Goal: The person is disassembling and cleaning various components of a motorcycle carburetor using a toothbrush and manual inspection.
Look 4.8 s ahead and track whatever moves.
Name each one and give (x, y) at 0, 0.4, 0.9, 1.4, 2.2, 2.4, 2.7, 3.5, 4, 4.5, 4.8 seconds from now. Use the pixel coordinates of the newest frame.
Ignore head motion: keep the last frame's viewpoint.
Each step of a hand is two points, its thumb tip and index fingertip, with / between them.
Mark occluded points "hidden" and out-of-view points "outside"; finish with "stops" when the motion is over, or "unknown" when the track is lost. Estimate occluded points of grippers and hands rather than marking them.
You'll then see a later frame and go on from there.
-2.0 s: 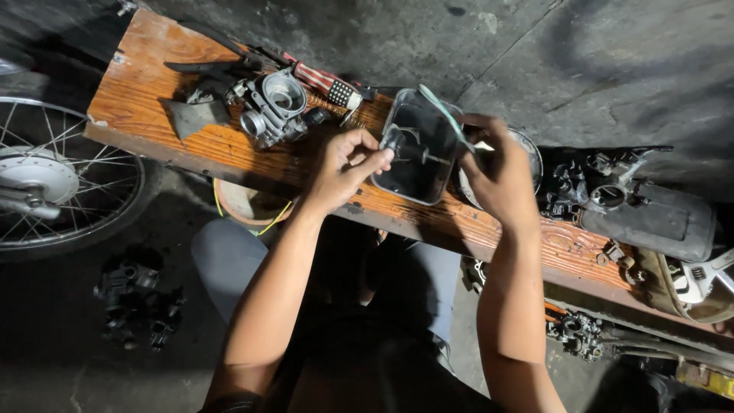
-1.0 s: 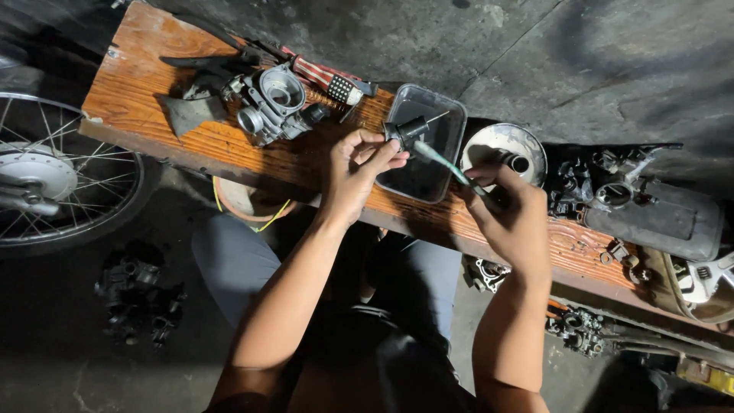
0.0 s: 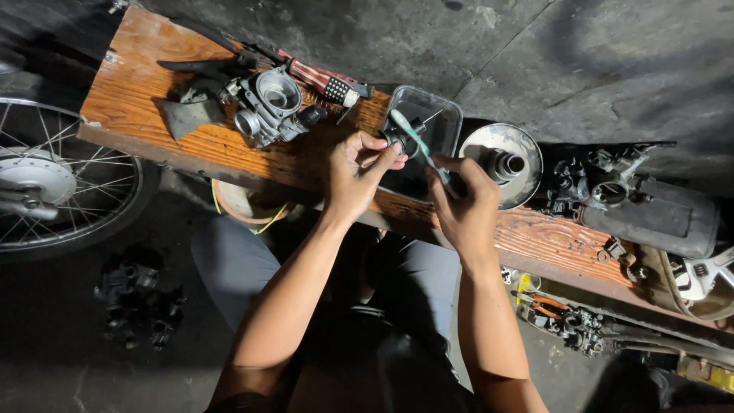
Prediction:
green and white toothbrush: (425, 154) (430, 163) (427, 162) (432, 165) (485, 122) (492, 123) (484, 130) (431, 172) (444, 162) stops
black carburetor slide piston with needle: (400, 137) (401, 132) (396, 128) (400, 133) (422, 141) (428, 139) (429, 148) (402, 127) (407, 134) stops
left hand: (396, 149)/(387, 151) (399, 149)/(385, 154) (393, 148)/(379, 153) (391, 148)/(381, 152) (414, 169)/(395, 166) (419, 162)/(406, 145) (415, 161)/(409, 159) (393, 148)/(387, 143) (407, 150)/(397, 150) stops
right hand: (430, 170)/(434, 164) (433, 182)/(437, 175) (431, 181)/(434, 172) (434, 186)/(438, 178) (443, 142)/(450, 136) (436, 151)/(460, 131) (433, 159)/(459, 126) (449, 195)/(443, 175) (451, 176)/(449, 164) (448, 177)/(449, 164) (443, 182)/(444, 172)

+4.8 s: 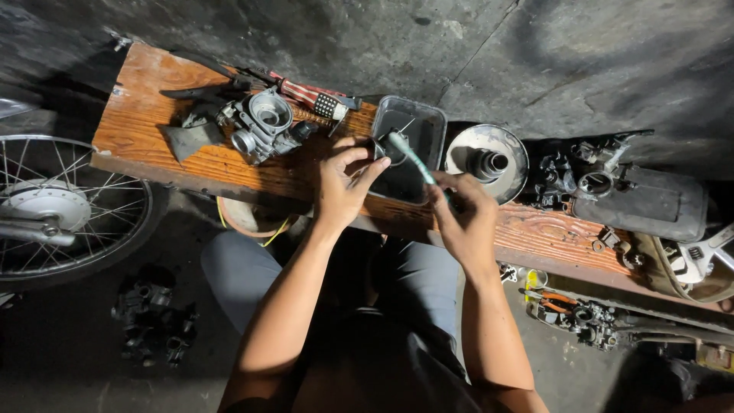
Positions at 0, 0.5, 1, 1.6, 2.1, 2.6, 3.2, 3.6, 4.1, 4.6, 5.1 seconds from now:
green and white toothbrush: (423, 170) (429, 179) (438, 182) (442, 182) (421, 166) (431, 167) (447, 156) (453, 147) (462, 127) (443, 144) (421, 195)
black carburetor slide piston with needle: (388, 146) (389, 146) (386, 145) (385, 142) (393, 148) (392, 152) (389, 147) (394, 153) (401, 165) (392, 154) (388, 151)
left hand: (392, 163)/(380, 160) (388, 162)/(379, 163) (394, 162)/(383, 157) (389, 164)/(379, 156) (394, 166)/(385, 163) (396, 167)/(389, 165) (392, 169)/(380, 167) (392, 172)/(384, 169) (407, 186)/(393, 180) (387, 171)/(384, 177) (388, 167)/(379, 172)
right hand: (428, 187)/(428, 178) (434, 194)/(435, 185) (445, 196)/(446, 187) (454, 198)/(452, 183) (429, 181)/(428, 168) (439, 184)/(440, 173) (454, 174)/(456, 160) (454, 165)/(454, 154) (419, 155)/(423, 153) (455, 161)/(454, 154) (434, 204)/(429, 196)

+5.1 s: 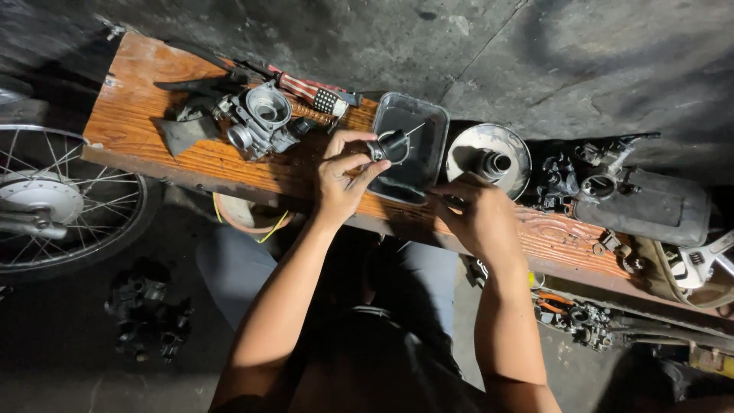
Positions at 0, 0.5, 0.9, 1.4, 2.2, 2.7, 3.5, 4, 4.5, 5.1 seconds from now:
green and white toothbrush: (422, 192) (429, 174) (420, 167) (425, 165) (439, 162) (431, 172) (435, 169) (425, 191) (445, 174) (436, 163)
left hand: (389, 163)/(380, 168) (386, 164)/(377, 169) (384, 164)/(375, 168) (386, 164)/(375, 170) (386, 167)/(382, 164) (387, 166)/(381, 163) (388, 168)/(376, 165) (387, 157)/(358, 121) (388, 162)/(381, 133) (395, 164)/(385, 144)
right hand: (435, 201)/(430, 192) (439, 185)/(440, 181) (427, 179)/(429, 175) (431, 180)/(436, 174) (441, 176)/(449, 170) (434, 186)/(441, 183) (439, 184)/(446, 179) (434, 197)/(436, 189) (451, 190)/(457, 188) (439, 177)/(447, 166)

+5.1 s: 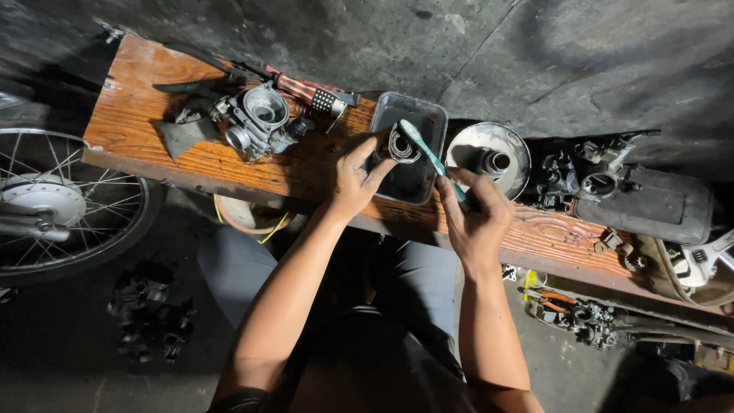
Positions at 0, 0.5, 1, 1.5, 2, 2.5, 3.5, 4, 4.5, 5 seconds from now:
green and white toothbrush: (436, 163) (437, 186) (445, 165) (424, 180) (448, 178) (439, 162) (440, 190) (454, 184) (446, 187) (447, 171)
left hand: (395, 163)/(385, 144) (403, 158)/(396, 140) (404, 163)/(397, 150) (398, 160)/(396, 163) (399, 159)/(390, 146) (404, 165)/(398, 154) (407, 167)/(388, 151) stops
right hand: (439, 176)/(447, 165) (445, 197)/(455, 194) (450, 177)/(458, 170) (433, 193)/(440, 190) (453, 193)/(461, 188) (444, 174)/(451, 169) (449, 200)/(455, 197) (466, 198)/(470, 193) (460, 203)/(463, 197) (452, 184)/(460, 178)

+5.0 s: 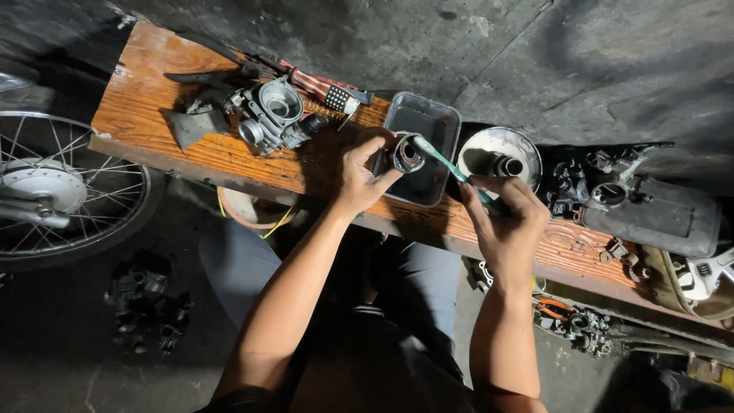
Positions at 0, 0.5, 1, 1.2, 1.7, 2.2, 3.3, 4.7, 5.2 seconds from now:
green and white toothbrush: (456, 172) (454, 172) (463, 171) (475, 171) (437, 186) (446, 171) (459, 166) (429, 183) (449, 175)
black carburetor slide piston with needle: (407, 153) (413, 163) (414, 160) (408, 155) (386, 134) (384, 128) (387, 132) (411, 139) (401, 136)
left hand: (407, 167)/(395, 154) (412, 168)/(410, 150) (401, 177)/(402, 147) (401, 171)/(406, 140) (406, 147)/(385, 100) (393, 127)/(381, 104) (406, 142)/(388, 103) (415, 162)/(385, 93) (420, 157)/(396, 111)
right hand: (462, 185)/(470, 179) (467, 177)/(460, 176) (491, 189)/(493, 170) (500, 186)/(509, 170) (459, 199)/(457, 189) (453, 194)/(454, 190) (471, 189)/(467, 180) (437, 200)/(440, 188) (455, 194)/(455, 184)

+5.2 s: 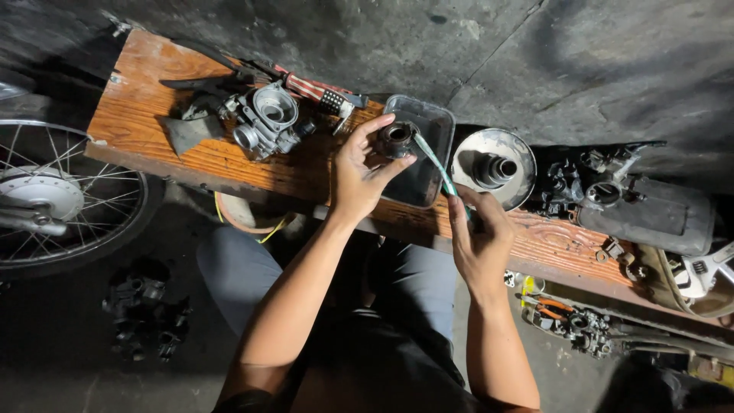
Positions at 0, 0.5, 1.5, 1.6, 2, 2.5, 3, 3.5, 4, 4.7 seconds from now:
green and white toothbrush: (445, 178) (447, 170) (459, 168) (451, 173) (458, 167) (463, 165) (460, 165) (441, 179) (439, 181) (462, 174)
black carburetor slide piston with needle: (397, 139) (399, 149) (407, 156) (407, 156) (414, 154) (408, 144) (408, 139) (399, 139) (404, 138) (392, 132)
left hand: (416, 160)/(392, 115) (412, 160)/(386, 113) (404, 166)/(399, 124) (404, 164)/(402, 125) (404, 164)/(395, 123) (408, 159)/(394, 121) (410, 159)/(390, 116) (405, 152)/(384, 114) (406, 155)/(386, 122) (389, 149)/(374, 114)
right hand: (451, 196)/(451, 187) (454, 190)/(456, 183) (465, 185)/(467, 173) (459, 190)/(463, 178) (463, 184)/(463, 178) (473, 183)/(469, 182) (462, 183)/(465, 176) (447, 195)/(455, 187) (446, 198)/(453, 189) (473, 194)/(481, 186)

